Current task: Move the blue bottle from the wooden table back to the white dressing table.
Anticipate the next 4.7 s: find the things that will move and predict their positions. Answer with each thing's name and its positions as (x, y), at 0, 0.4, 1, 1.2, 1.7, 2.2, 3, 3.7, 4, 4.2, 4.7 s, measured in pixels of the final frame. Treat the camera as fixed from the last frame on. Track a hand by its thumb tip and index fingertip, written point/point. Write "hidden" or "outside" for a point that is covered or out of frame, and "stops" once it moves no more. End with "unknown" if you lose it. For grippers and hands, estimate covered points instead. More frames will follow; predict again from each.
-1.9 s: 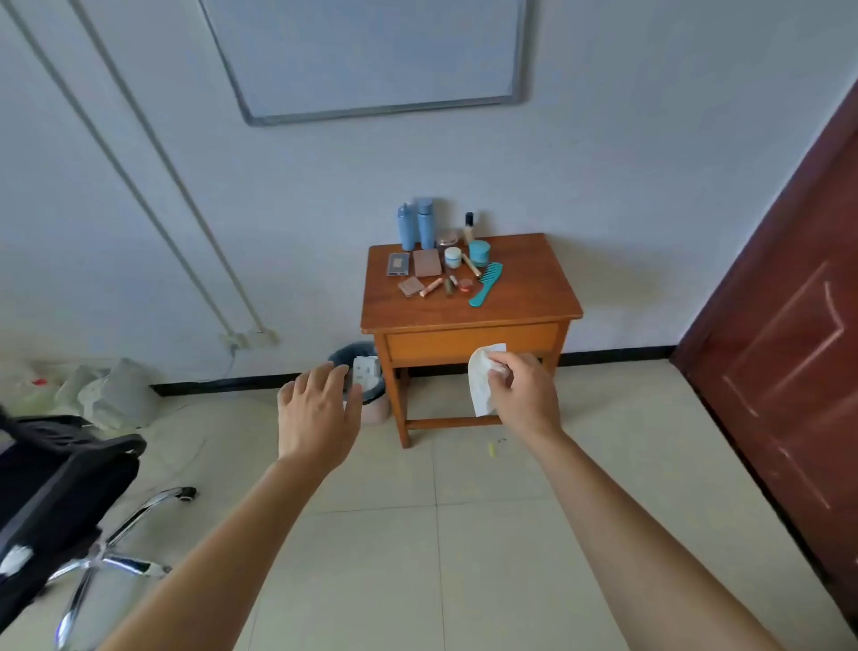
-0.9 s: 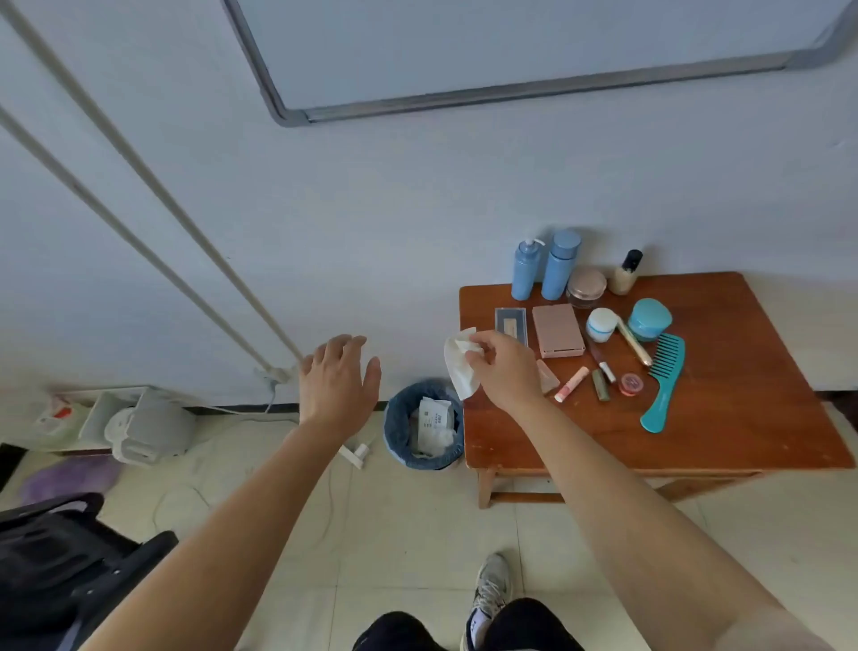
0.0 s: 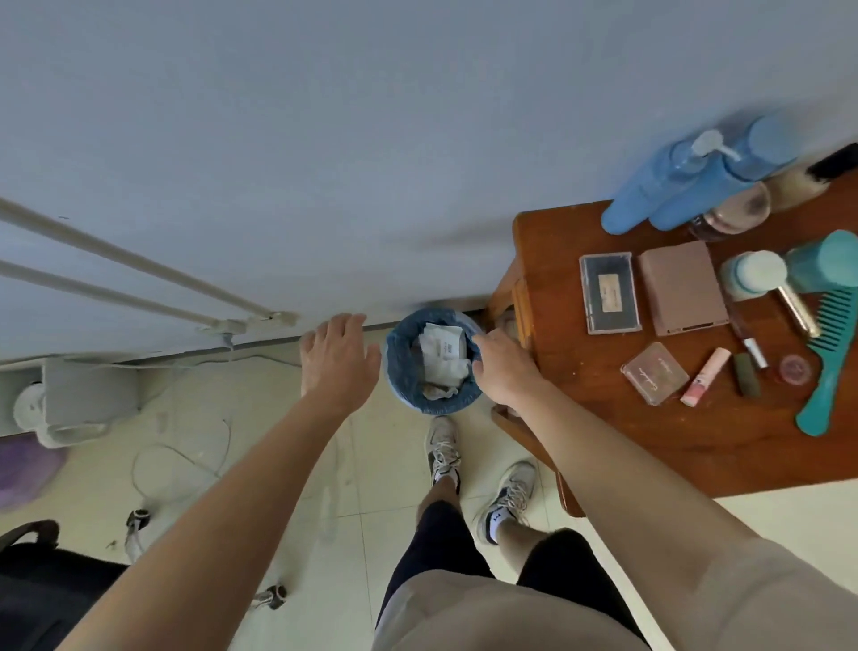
blue pump bottle: (654, 187) (654, 187) (654, 187) (649, 189) (670, 171) outside hidden hidden outside outside outside
blue bottle with round cap: (721, 174) (721, 174) (721, 174) (726, 168) (836, 148) outside hidden hidden hidden hidden outside
left hand: (370, 343)/(358, 318) (468, 234)/(454, 197) (681, 215)/(630, 171) (684, 201)/(632, 169) (719, 175)/(661, 144) outside unknown
right hand: (478, 356)/(478, 342) (611, 292)/(597, 278) (742, 214)/(772, 168) (714, 198)/(752, 142) (804, 159)/outside outside unknown

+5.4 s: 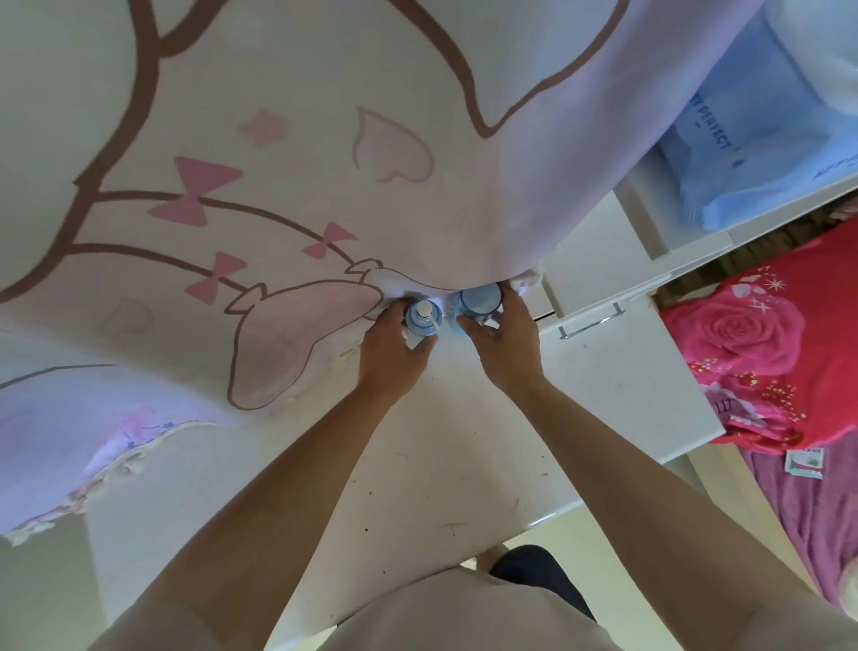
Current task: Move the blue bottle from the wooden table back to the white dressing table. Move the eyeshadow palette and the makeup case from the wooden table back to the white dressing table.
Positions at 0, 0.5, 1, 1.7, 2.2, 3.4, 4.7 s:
left hand: (435, 338)/(419, 305) (401, 354)/(368, 314) outside unknown
right hand: (458, 315)/(487, 280) (472, 335)/(495, 289) (228, 615)/(200, 529) unknown

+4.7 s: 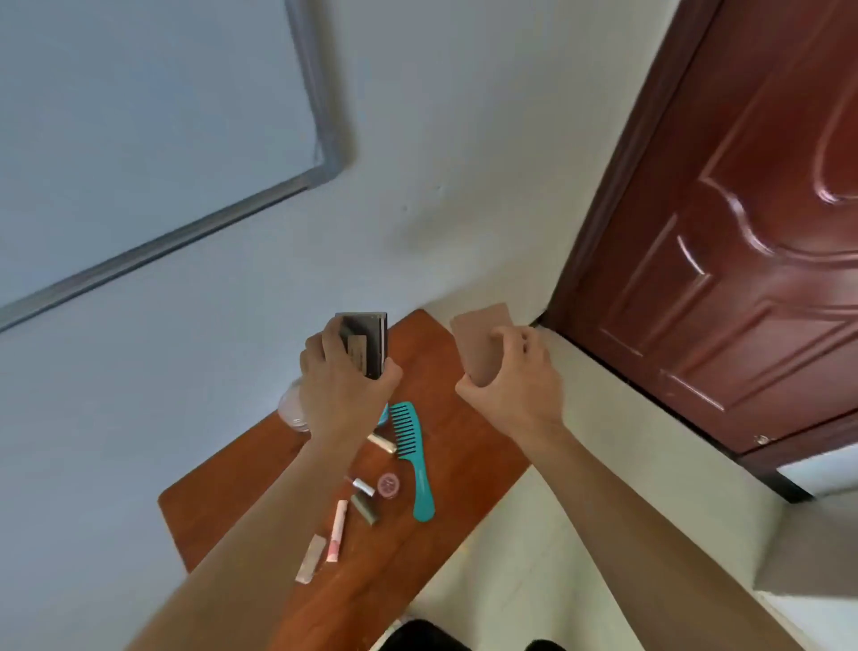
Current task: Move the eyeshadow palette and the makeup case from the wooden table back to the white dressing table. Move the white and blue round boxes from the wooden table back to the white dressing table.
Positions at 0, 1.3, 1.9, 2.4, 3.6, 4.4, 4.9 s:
dark eyeshadow palette: (362, 344) outside outside outside outside stops
pink rectangular makeup case: (483, 341) outside outside outside outside hidden hidden
left hand: (393, 359)/(344, 322) outside outside outside outside unknown
right hand: (463, 377)/(496, 333) outside outside outside outside outside outside

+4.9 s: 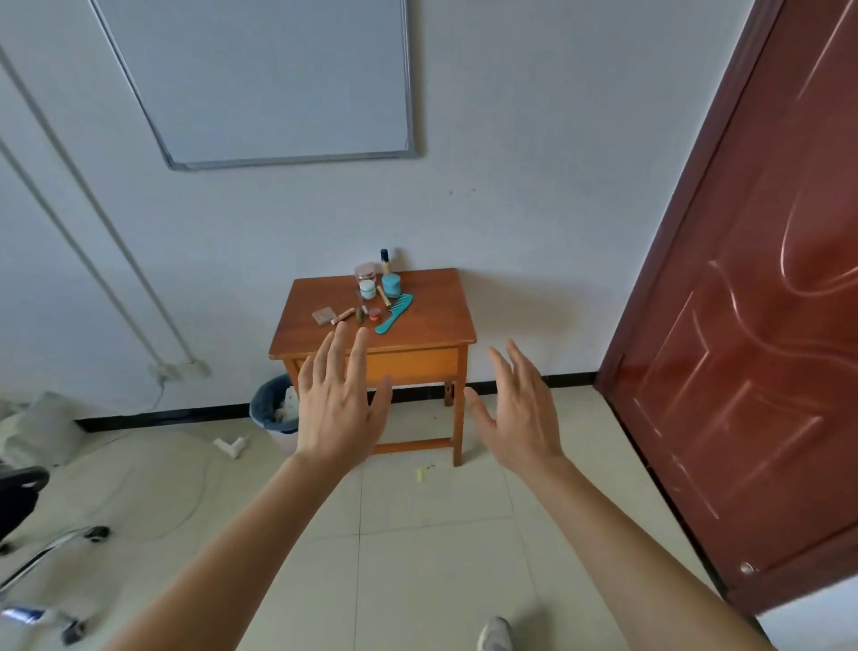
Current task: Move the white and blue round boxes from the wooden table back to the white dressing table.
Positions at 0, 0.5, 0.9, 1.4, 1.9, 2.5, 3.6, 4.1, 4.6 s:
small white round jar: (367, 289) (367, 289) (367, 289) (369, 285) (377, 264) (552, 268) outside hidden outside
teal round jar: (391, 285) (391, 285) (391, 285) (391, 282) (408, 266) (607, 335) hidden hidden hidden
left hand: (387, 376)/(362, 331) (379, 257)/(364, 234) (363, 258)/(353, 242) (372, 291)/(371, 278) (381, 270)/(378, 256) (555, 280)/(566, 250) outside unknown
right hand: (469, 388)/(493, 350) (429, 260)/(440, 241) (399, 261)/(405, 241) (385, 289)/(393, 270) (397, 270)/(412, 253) (578, 328)/(627, 316) unknown

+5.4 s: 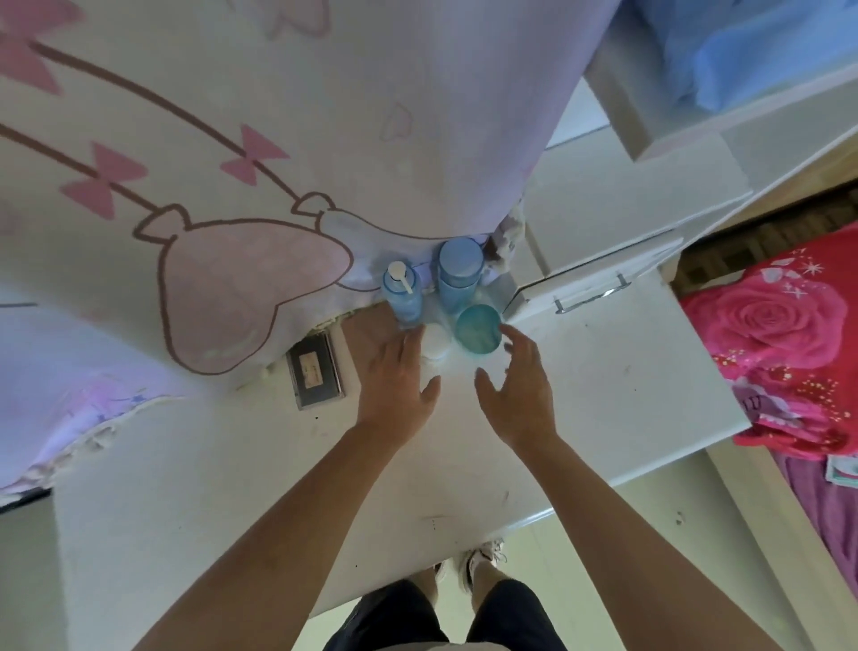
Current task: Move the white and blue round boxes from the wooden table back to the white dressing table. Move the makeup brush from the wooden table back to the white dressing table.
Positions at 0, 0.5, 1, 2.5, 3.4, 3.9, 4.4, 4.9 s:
left hand: (440, 382)/(421, 331) outside unknown
right hand: (478, 371)/(500, 328) (211, 506)/(204, 449) unknown

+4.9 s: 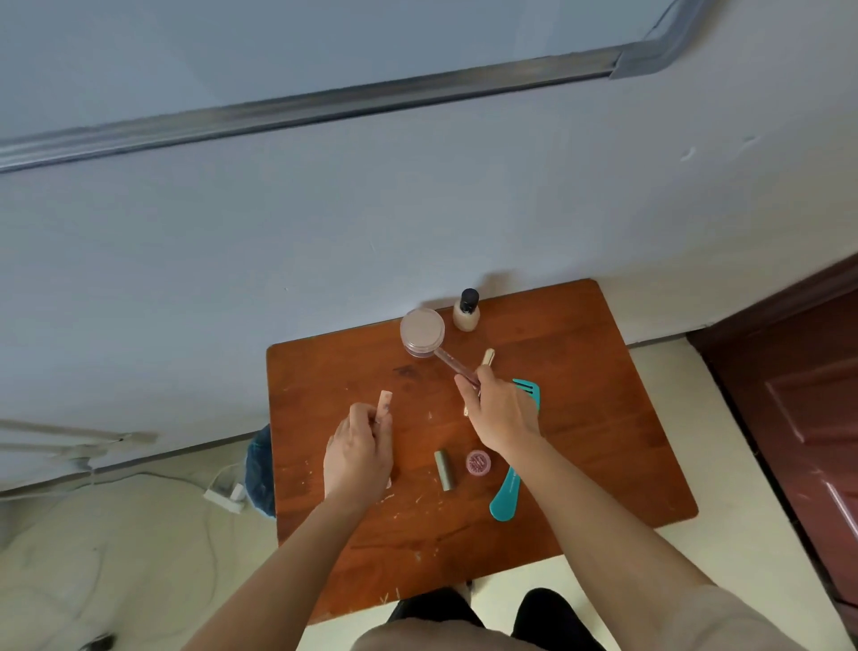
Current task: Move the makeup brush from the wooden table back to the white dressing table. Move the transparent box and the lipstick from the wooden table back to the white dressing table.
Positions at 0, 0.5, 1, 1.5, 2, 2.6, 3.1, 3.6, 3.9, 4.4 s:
pink cosmetic tube: (383, 405) (753, 346) hidden hidden hidden hidden hidden hidden hidden hidden
slim brown makeup brush: (457, 366) outside hidden hidden hidden hidden hidden hidden hidden hidden
left hand: (384, 414)/(379, 419) (713, 343)/(677, 345) unknown
right hand: (459, 375)/(475, 377) outside/(838, 425) unknown

